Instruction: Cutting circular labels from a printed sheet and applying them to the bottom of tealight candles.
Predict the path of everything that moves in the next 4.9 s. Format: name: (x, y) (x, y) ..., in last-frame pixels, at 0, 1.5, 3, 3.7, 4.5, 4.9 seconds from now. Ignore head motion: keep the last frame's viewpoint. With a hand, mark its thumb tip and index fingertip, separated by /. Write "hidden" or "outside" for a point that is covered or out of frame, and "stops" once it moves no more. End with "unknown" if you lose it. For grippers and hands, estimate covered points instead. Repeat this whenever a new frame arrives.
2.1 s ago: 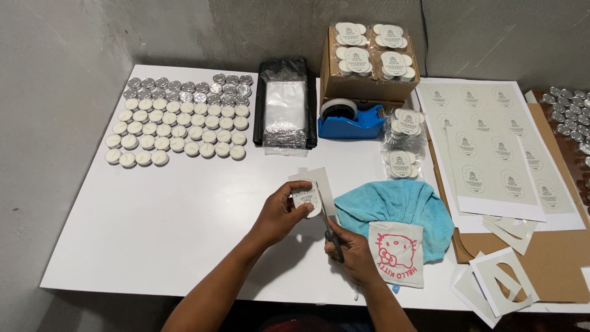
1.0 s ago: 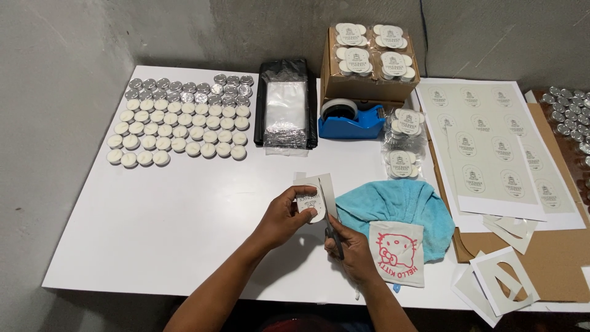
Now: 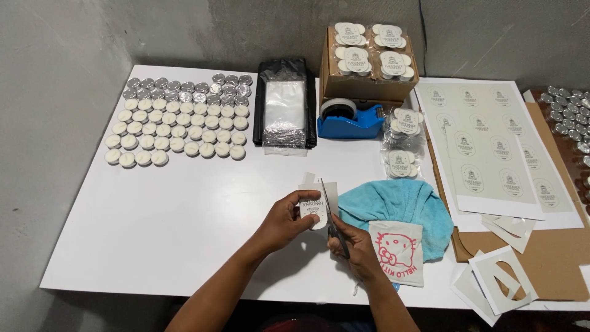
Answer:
left hand: (317, 218)/(320, 197) (313, 220)/(318, 201) (307, 219)/(306, 214) (310, 219)/(312, 209) (309, 203)/(312, 213) (312, 206)/(307, 221)

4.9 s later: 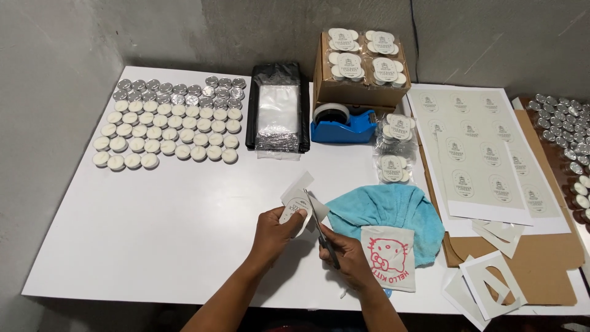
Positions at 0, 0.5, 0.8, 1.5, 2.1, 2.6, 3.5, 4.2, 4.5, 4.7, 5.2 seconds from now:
left hand: (304, 211)/(299, 226) (303, 212)/(299, 222) (304, 214)/(306, 221) (302, 216)/(302, 220) (300, 221)/(301, 225) (302, 224)/(299, 228) (300, 206)/(298, 213) (300, 208)/(301, 212) (299, 210)/(299, 213) (300, 213)/(297, 217) (298, 215)/(297, 218)

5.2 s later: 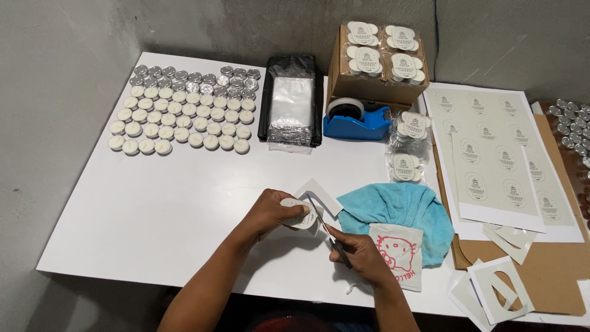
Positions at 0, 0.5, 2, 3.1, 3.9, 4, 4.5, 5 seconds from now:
oval printed label: (299, 213) (302, 213) (264, 174) (270, 175) (266, 174) (265, 174) (273, 178) (294, 190)
paper label border offcut: (316, 204) (317, 202) (313, 212) (312, 210) (477, 208) (480, 216) stops
black-handled scissors: (330, 236) (335, 237) (464, 212) stops
left hand: (309, 209)/(307, 212) (312, 212)/(310, 212) (267, 175)/(264, 166) (269, 177)/(269, 174) (262, 175)/(266, 174) (262, 176)/(263, 171) (269, 179)/(271, 172) (287, 191)/(286, 182)
right hand: (327, 256)/(325, 227) (330, 255)/(329, 226) (465, 226)/(465, 227) (332, 204)/(331, 194) (483, 209)/(495, 198) (423, 213)/(427, 199) (390, 225)/(385, 206) (363, 224)/(359, 207)

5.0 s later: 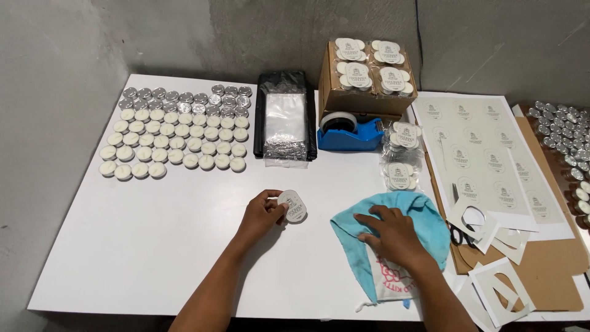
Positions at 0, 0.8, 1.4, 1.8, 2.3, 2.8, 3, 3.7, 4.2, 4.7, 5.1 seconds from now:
oval printed label: (292, 206) (314, 205) (352, 192) (353, 191) (397, 177) stops
white tealight candle: (238, 164) (238, 164) (238, 164) (238, 164) (238, 164) (238, 164) (238, 164) (238, 162) (242, 170) (262, 186) (298, 201)
left hand: (285, 208)/(284, 198) (291, 210)/(290, 197) (233, 195)/(233, 187) (227, 192)/(227, 188) (226, 192)/(228, 188) (226, 190)/(225, 187) (227, 189)/(226, 188) (244, 170)/(233, 156) (248, 175)/(236, 163) (267, 192)/(258, 179) (299, 209)/(299, 200)
right hand: (363, 236)/(357, 219) (325, 207)/(323, 211) (361, 198)/(359, 203) (364, 197)/(361, 199) (409, 181)/(407, 183) (405, 181)/(409, 187) (404, 187)/(402, 191) (355, 247)/(356, 218) (360, 246)/(358, 224) (350, 250)/(344, 230) (340, 238)/(332, 224)

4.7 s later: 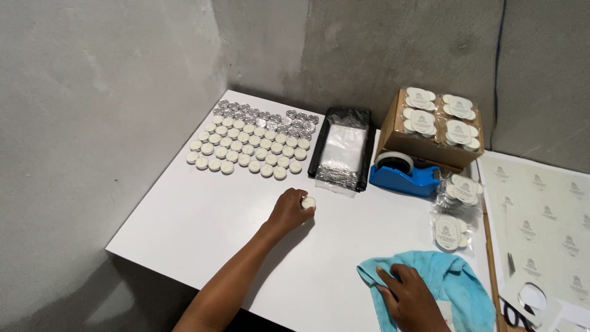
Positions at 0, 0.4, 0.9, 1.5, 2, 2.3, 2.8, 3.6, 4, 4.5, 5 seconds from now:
blue Hello Kitty cloth: (430, 294) (417, 295) (401, 277) (401, 276) (400, 277) (402, 278) (410, 285) (436, 304) (438, 299) (430, 284) (430, 283)
white tealight candle: (309, 203) (340, 224) (342, 242) (349, 242) (353, 243) (355, 243) (365, 240) (408, 203) stops
left hand: (311, 210)/(306, 196) (338, 232)/(340, 224) (349, 256)/(350, 244) (356, 257)/(356, 250) (357, 252)/(359, 247) (354, 249)/(356, 242) (365, 250)/(362, 236) (404, 211)/(404, 189) (365, 222)/(363, 210) (267, 188)/(264, 184) (236, 172)/(219, 158)
right hand: (380, 291)/(378, 268) (373, 274)/(367, 256) (354, 260)/(351, 242) (357, 257)/(354, 238) (355, 256)/(358, 235) (360, 257)/(361, 240) (364, 261)/(368, 246) (386, 269)/(389, 251) stops

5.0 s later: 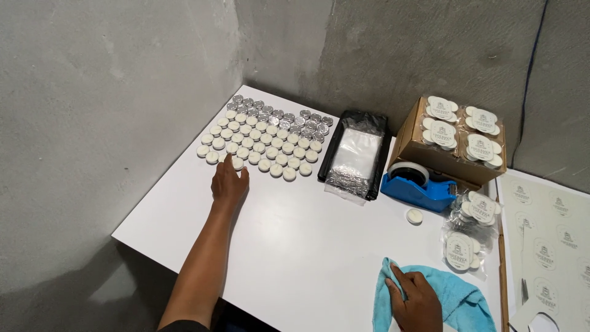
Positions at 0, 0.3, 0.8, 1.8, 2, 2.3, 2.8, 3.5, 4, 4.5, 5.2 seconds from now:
blue Hello Kitty cloth: (434, 303) (435, 304) (435, 311) (434, 321) (429, 320) (421, 318) (409, 303) stops
white tealight candle: (237, 163) (237, 163) (244, 172) (344, 222) (354, 233) (357, 245) (355, 252) (357, 255) (361, 261) (359, 257) (365, 258)
left hand: (244, 169)/(228, 154) (243, 169)/(233, 156) (250, 177)/(240, 169) (341, 230)/(343, 219) (349, 240)/(353, 229) (355, 253)/(357, 241) (353, 260)/(360, 251) (355, 265)/(364, 256) (355, 267)/(360, 257) (356, 267)/(364, 258) (359, 264)/(369, 243)
right hand: (390, 282)/(394, 264) (391, 282)/(393, 264) (391, 282)/(393, 264) (387, 281)/(389, 263) (382, 284)/(379, 269) (381, 273)/(380, 257) (360, 271)/(359, 253) (357, 273)/(362, 250) (362, 274)/(365, 251) (356, 276)/(363, 251) (365, 271)/(370, 248)

